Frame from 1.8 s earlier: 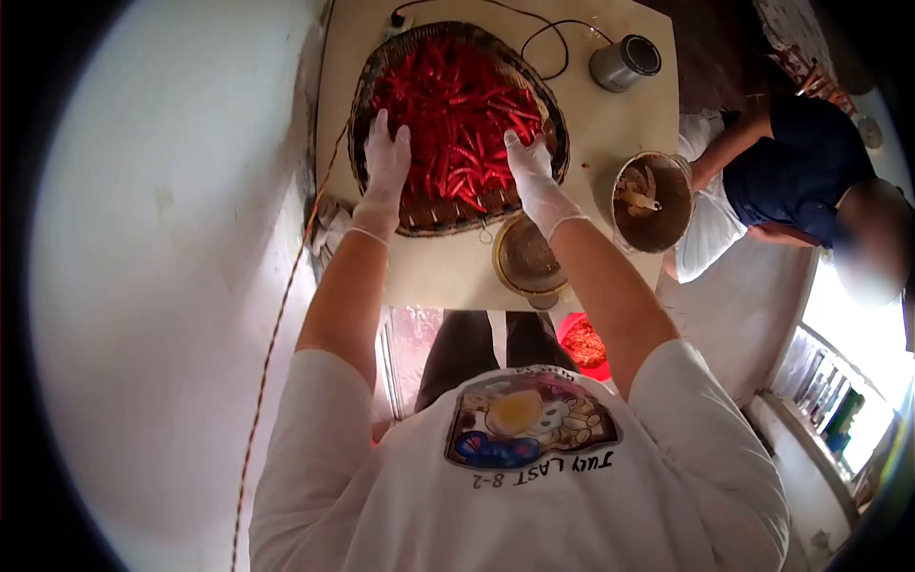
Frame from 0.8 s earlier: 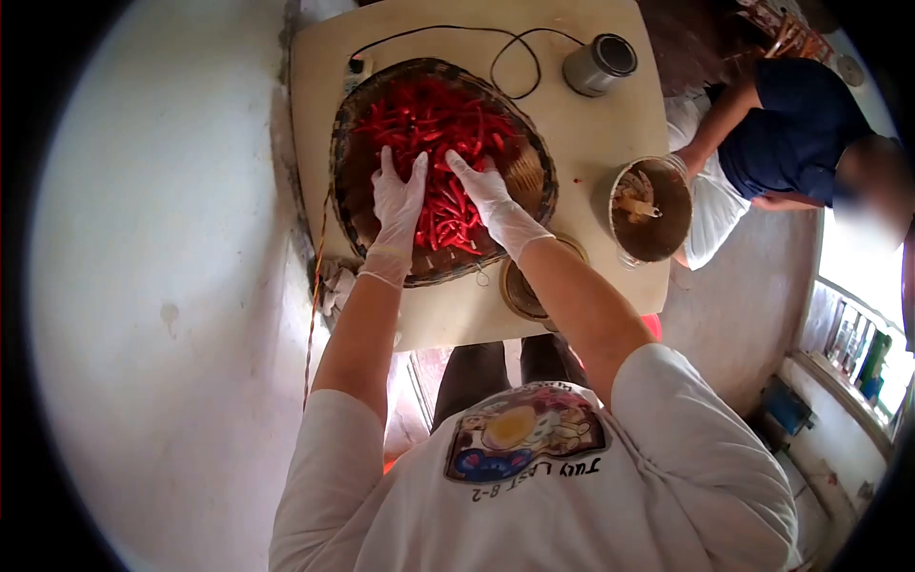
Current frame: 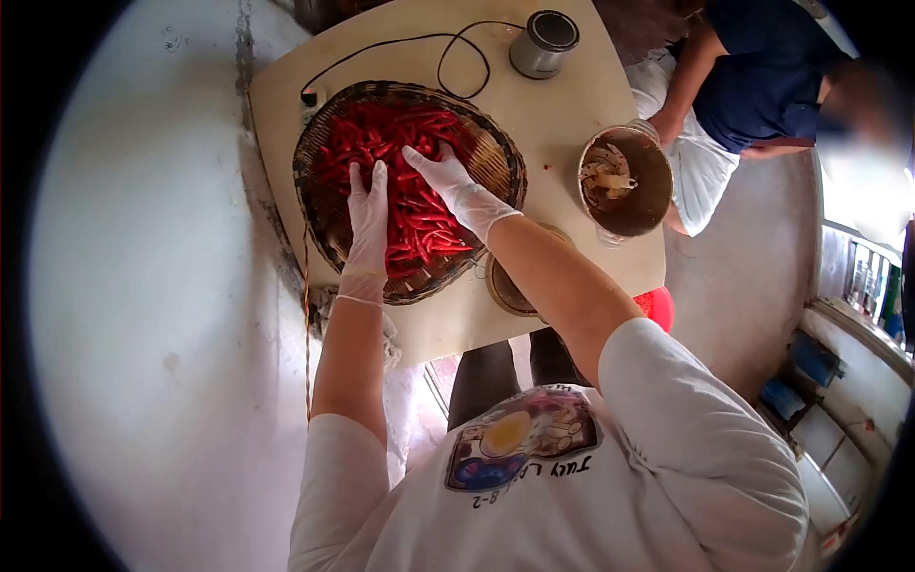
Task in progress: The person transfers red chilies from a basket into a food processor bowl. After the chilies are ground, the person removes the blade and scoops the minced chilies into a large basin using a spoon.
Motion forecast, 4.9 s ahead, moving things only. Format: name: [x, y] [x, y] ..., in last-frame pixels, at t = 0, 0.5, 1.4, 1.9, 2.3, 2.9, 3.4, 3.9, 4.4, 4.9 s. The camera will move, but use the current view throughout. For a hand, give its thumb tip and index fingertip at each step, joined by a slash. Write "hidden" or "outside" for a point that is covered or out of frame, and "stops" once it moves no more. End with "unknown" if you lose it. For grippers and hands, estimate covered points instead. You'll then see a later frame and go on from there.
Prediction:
handful of red chilies: [405, 190] [400, 176] [376, 169] [435, 155] [615, 150] [645, 171] [632, 175] [619, 181] stops
left hand: [381, 166]/[355, 165] [377, 169]/[358, 171] [356, 176]/[355, 168] [425, 158]/[411, 149] [630, 135]/[605, 116] [659, 175]/[643, 146] [633, 184]/[634, 165] [612, 184]/[612, 166] [490, 248]/[491, 235] [387, 238]/[357, 224]
right hand: [405, 149]/[440, 140] [391, 165]/[412, 146] [376, 180]/[392, 152] [445, 164]/[458, 137] [655, 151]/[643, 130] [658, 190]/[672, 159] [650, 204]/[658, 168] [671, 194]/[671, 174] [647, 184]/[641, 169] [471, 260]/[462, 191]

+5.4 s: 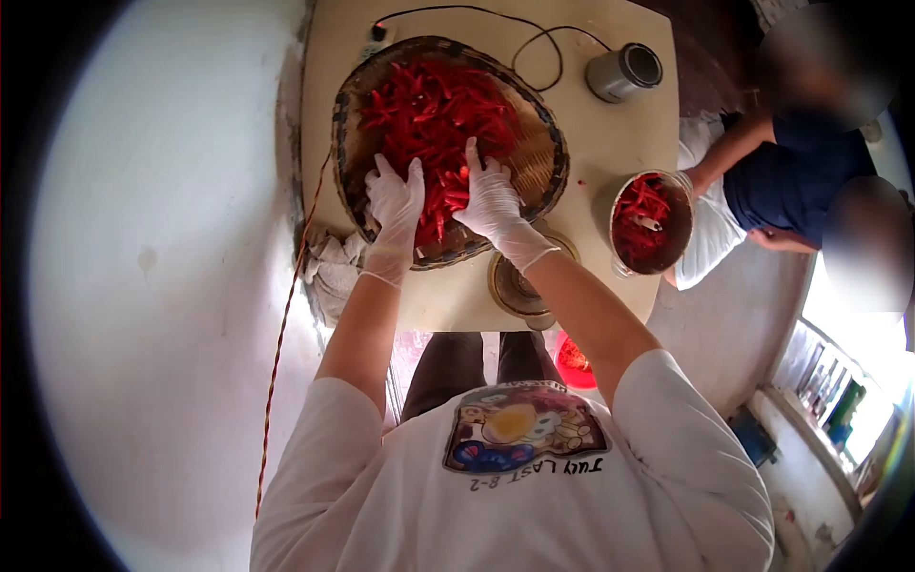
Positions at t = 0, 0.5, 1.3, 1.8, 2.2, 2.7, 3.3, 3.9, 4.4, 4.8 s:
handful of red chilies: [443, 193] [444, 186] [452, 157] [647, 181] [688, 213] [665, 211] [665, 217] [665, 223] [658, 215] [652, 212]
left hand: [416, 162]/[375, 156] [425, 144]/[411, 146] [425, 123]/[429, 119] [652, 148]/[637, 134] [701, 210]/[691, 188] [667, 219]/[669, 196] [663, 229]/[663, 198] [668, 243]/[658, 206] [655, 248]/[670, 232] [640, 259]/[645, 249]
right hand: [462, 211]/[478, 139] [436, 198]/[469, 138] [460, 153]/[460, 126] [660, 192]/[657, 158] [690, 232]/[699, 205] [668, 239]/[681, 214] [680, 244]/[692, 223] [698, 256]/[701, 239] [679, 245]/[683, 232] [685, 245]/[688, 236]

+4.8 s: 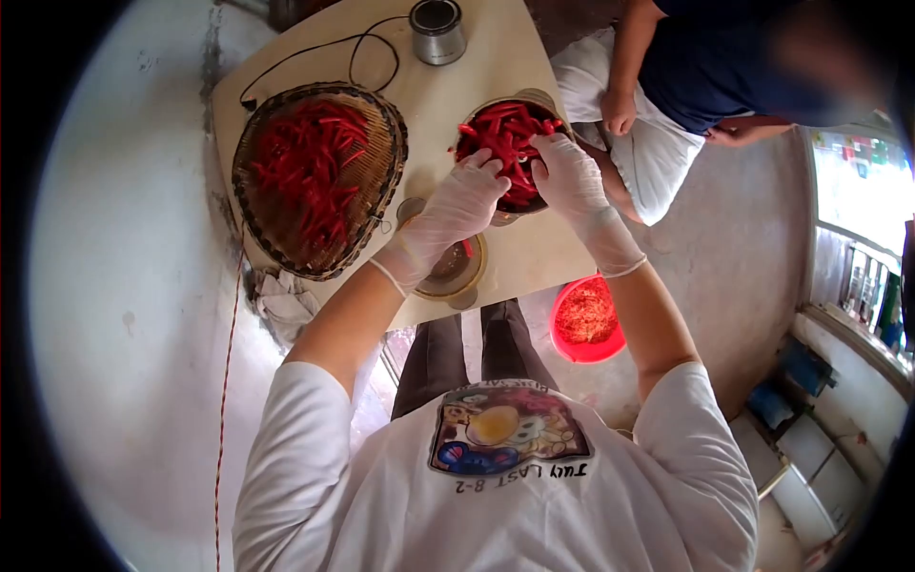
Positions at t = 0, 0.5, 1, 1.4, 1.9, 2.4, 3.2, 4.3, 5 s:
single red chili: [467, 249] [467, 249] [458, 233] [464, 243] [470, 255] [477, 266] [477, 264] hidden hidden
left hand: [498, 196]/[502, 184] [402, 222]/[407, 213] [342, 296]/[348, 291] [390, 310]/[397, 313] [385, 315]/[393, 317] [393, 323]/[400, 323] [398, 324]/[404, 325] [394, 315]/[400, 316] [401, 306]/[408, 304]
right hand: [539, 159]/[540, 148] [516, 179]/[515, 167] [464, 243]/[463, 238] [460, 232]/[453, 226] [466, 238]/[464, 232] [485, 252]/[484, 250] [490, 255]/[486, 252] [540, 173]/[551, 163] [518, 188]/[515, 176]

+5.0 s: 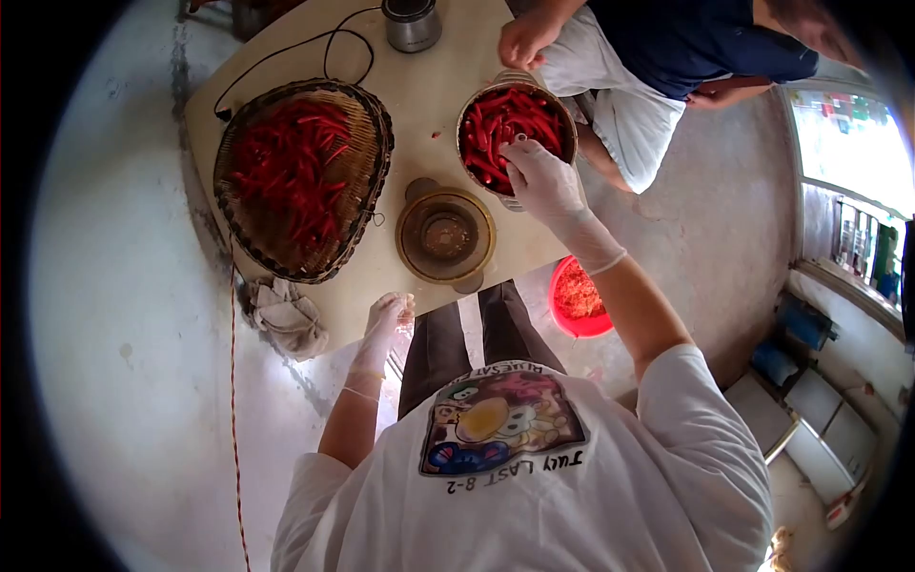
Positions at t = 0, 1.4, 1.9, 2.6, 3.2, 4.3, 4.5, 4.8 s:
round translucent processor lid: [445, 236] [487, 247] [489, 227] [510, 153] [513, 141] stops
left hand: [403, 299]/[408, 296] [462, 183]/[456, 203] [442, 223]/[458, 236] [513, 220]/[516, 204] [523, 198]/[524, 190] [524, 207]/[526, 217] stops
right hand: [512, 164]/[508, 153] [568, 297]/[564, 290] [622, 225]/[620, 208] [534, 106]/[520, 83] [522, 85]/[506, 66] [530, 86]/[519, 59] [529, 87]/[516, 61] [527, 88]/[511, 62]

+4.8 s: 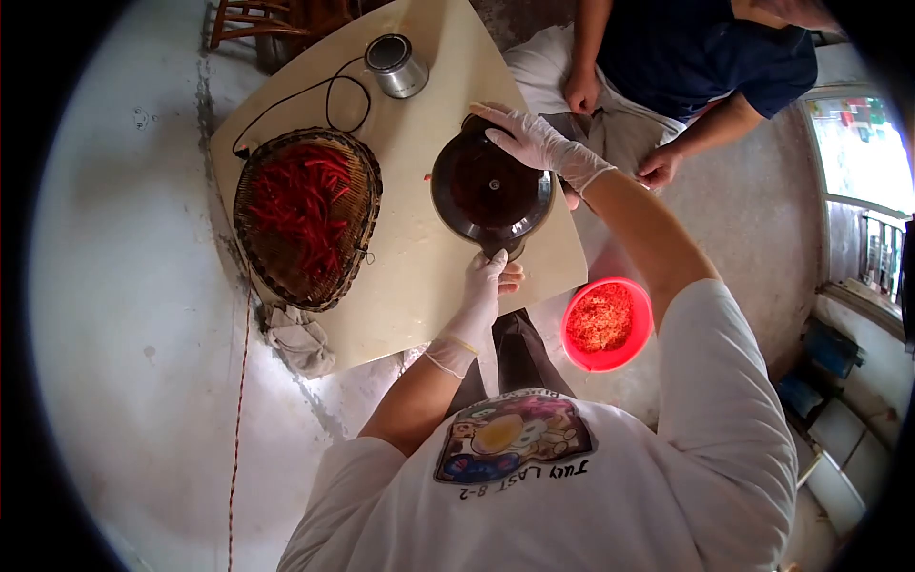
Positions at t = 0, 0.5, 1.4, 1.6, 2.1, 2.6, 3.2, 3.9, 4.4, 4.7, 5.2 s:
woven bamboo basket: [306, 216] [306, 216] [306, 216] [306, 216] [299, 261] [318, 281] [311, 297] stops
left hand: [504, 251]/[506, 258] [503, 248]/[508, 253] [392, 303]/[407, 299] [310, 302]/[328, 300] [311, 333]/[313, 332] [332, 354]/[322, 344] [293, 360]/[308, 356] [323, 365]/[333, 367] [370, 382]/[374, 379] [381, 388]/[383, 385] [439, 416]/[439, 413]
right hand: [492, 132]/[477, 107] [487, 131]/[473, 105] [485, 185]/[480, 157] [543, 324]/[537, 316] [585, 401]/[583, 404] [583, 418]/[587, 412] [606, 450]/[605, 445] [600, 465]/[596, 462] [574, 462]/[568, 461] [569, 466]/[566, 467] [597, 497]/[593, 495]

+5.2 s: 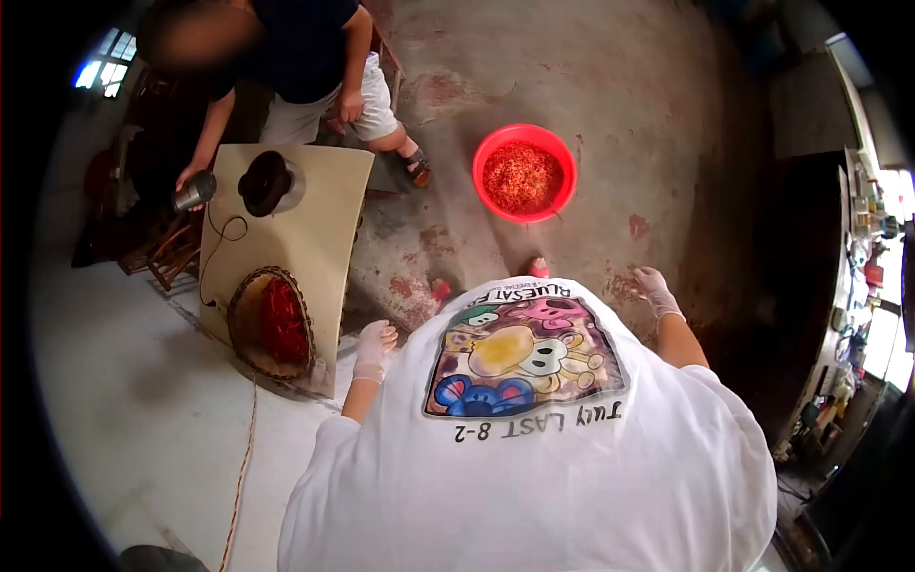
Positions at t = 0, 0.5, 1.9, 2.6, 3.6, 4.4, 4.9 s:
left hand: [382, 324]/[389, 326] [407, 279]/[411, 282] [467, 345]/[471, 347] [450, 347]/[457, 347] [468, 350]/[473, 349] stops
right hand: [634, 271]/[633, 274] [641, 293]/[637, 296] [660, 192]/[658, 194] [640, 207]/[637, 210] [643, 203]/[642, 209] [642, 208]/[642, 213] [643, 211]/[642, 217]

